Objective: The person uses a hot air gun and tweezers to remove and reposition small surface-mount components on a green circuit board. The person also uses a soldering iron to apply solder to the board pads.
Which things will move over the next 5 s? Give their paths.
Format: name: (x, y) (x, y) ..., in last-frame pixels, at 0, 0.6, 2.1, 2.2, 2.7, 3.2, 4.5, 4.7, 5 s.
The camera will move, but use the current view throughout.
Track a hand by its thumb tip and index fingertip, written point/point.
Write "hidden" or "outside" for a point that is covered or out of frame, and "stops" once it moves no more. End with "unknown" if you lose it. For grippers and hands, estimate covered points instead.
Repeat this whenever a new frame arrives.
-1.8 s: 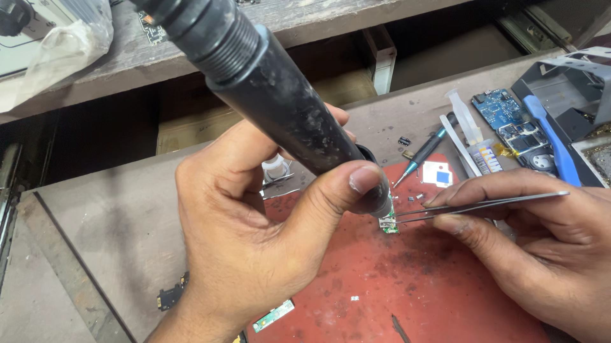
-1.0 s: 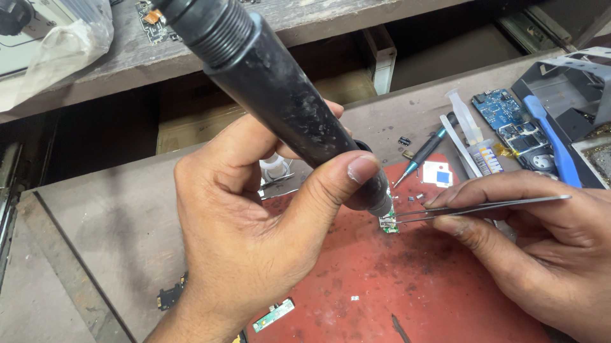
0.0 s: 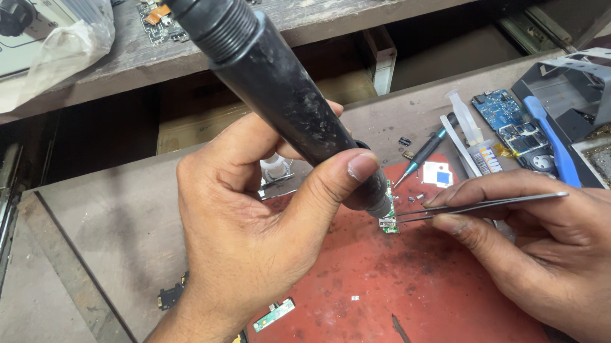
black hot air gun: (284, 96) (282, 96) (300, 122) (302, 123) (302, 124) (299, 121) (275, 109) stops
left hand: (364, 158)/(339, 122) (359, 161)/(337, 123) (387, 189)/(352, 157) (389, 189)/(354, 157) (386, 189)/(351, 157) (384, 186)/(352, 144) (362, 171)/(334, 141) (360, 167)/(332, 138) (358, 164)/(331, 134)

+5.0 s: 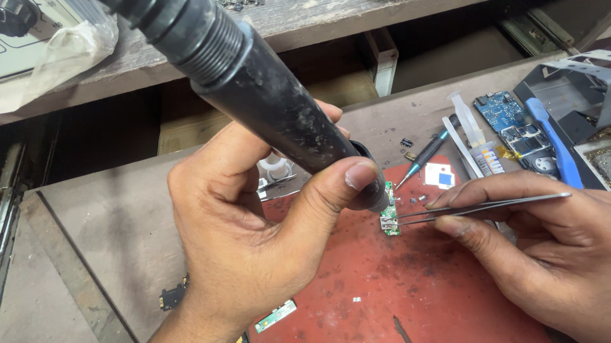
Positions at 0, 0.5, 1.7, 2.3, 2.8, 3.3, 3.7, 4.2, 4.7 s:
black hot air gun: (274, 108) (270, 105) (273, 110) (278, 111) (281, 112) (282, 113) stops
right hand: (454, 219)/(450, 195) (458, 221)/(454, 196) (458, 210)/(456, 183) (455, 214)/(450, 189) (454, 214)/(449, 192) (452, 214)/(448, 192) (453, 214)/(449, 191) stops

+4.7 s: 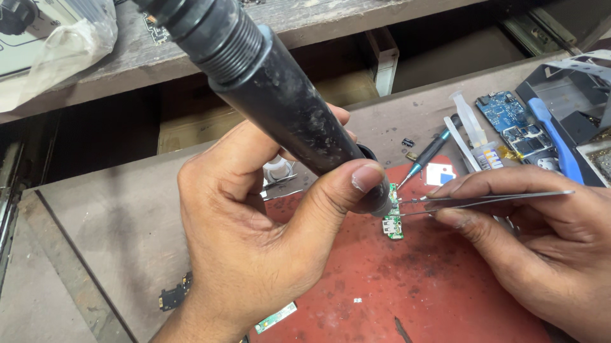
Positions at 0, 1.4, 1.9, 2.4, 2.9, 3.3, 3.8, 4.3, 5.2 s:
black hot air gun: (287, 111) (267, 102) (260, 107) (264, 108) (292, 96) (425, 20) outside (580, 10) (560, 37)
dark metal tweezers: (486, 199) (451, 141) (460, 150) stops
left hand: (370, 168)/(341, 130) (360, 159)/(334, 116) (363, 153)/(340, 119) (346, 136)/(317, 88) (333, 108)/(271, 63) (494, 55)/outside outside outside outside
right hand: (457, 212)/(454, 189) (445, 164)/(462, 133) outside outside outside outside outside outside outside

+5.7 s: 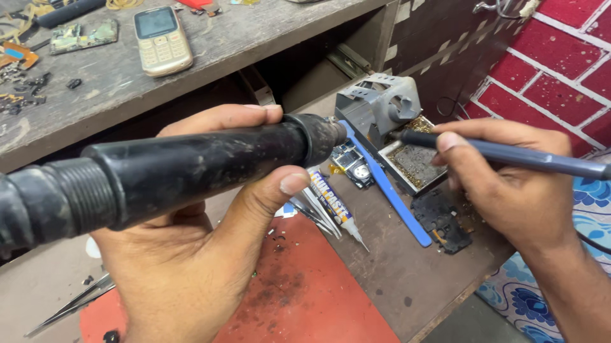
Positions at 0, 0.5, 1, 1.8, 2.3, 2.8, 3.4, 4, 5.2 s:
black hot air gun: (196, 168) (196, 167) (197, 170) (123, 175) (44, 220) (19, 252) outside outside outside
blue-handled soldering iron: (487, 151) (490, 147) (482, 163) (556, 154) (485, 167) (375, 204) (346, 219) (341, 232) (336, 264)
left hand: (299, 173)/(263, 128) (299, 176)/(264, 127) (299, 179)/(263, 129) (250, 184)/(202, 138) (190, 213)/(139, 186) (138, 253)/(99, 215) (98, 261)/(69, 236) (92, 278)/(60, 241) (114, 283)/(77, 249)
right hand: (444, 138)/(435, 127) (447, 138)/(438, 133) (442, 146)/(440, 134) (562, 137)/(515, 136) (483, 173)/(473, 153) (353, 211)/(346, 195) (321, 229)/(321, 224) (314, 242)/(317, 237) (307, 269)/(309, 250)

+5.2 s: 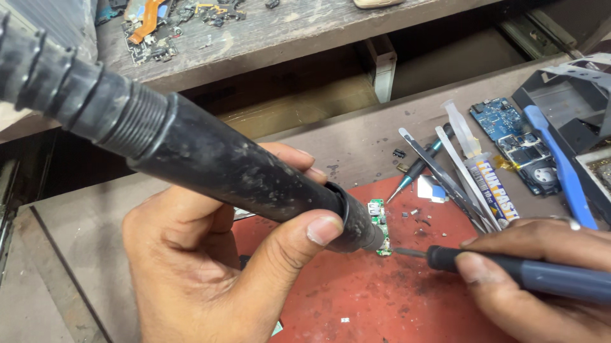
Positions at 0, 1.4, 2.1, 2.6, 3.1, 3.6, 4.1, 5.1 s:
blue-handled soldering iron: (525, 272) (509, 274) (507, 272) (506, 271) (517, 265) (512, 267) stops
right hand: (464, 264)/(470, 243) (443, 262)/(453, 246) (444, 261)/(450, 243) (443, 257)/(451, 244) (458, 252)/(465, 239) (449, 250)/(454, 240) stops

